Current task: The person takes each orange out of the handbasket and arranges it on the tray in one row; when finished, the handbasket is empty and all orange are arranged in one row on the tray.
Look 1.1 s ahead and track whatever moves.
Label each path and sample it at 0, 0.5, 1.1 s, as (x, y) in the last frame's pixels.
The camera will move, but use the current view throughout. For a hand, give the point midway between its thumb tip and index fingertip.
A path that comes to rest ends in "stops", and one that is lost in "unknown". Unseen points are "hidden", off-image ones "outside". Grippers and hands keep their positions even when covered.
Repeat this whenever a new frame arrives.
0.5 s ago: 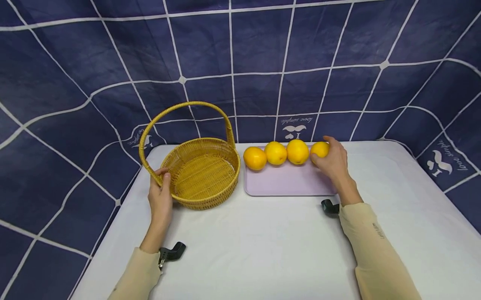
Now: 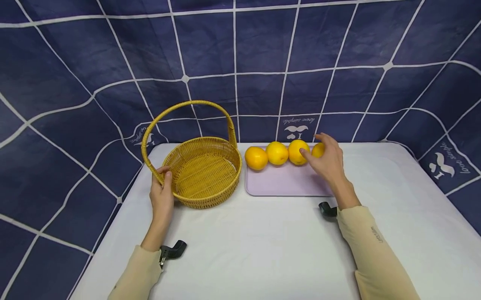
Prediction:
right hand: (308, 142) (308, 154) (337, 164)

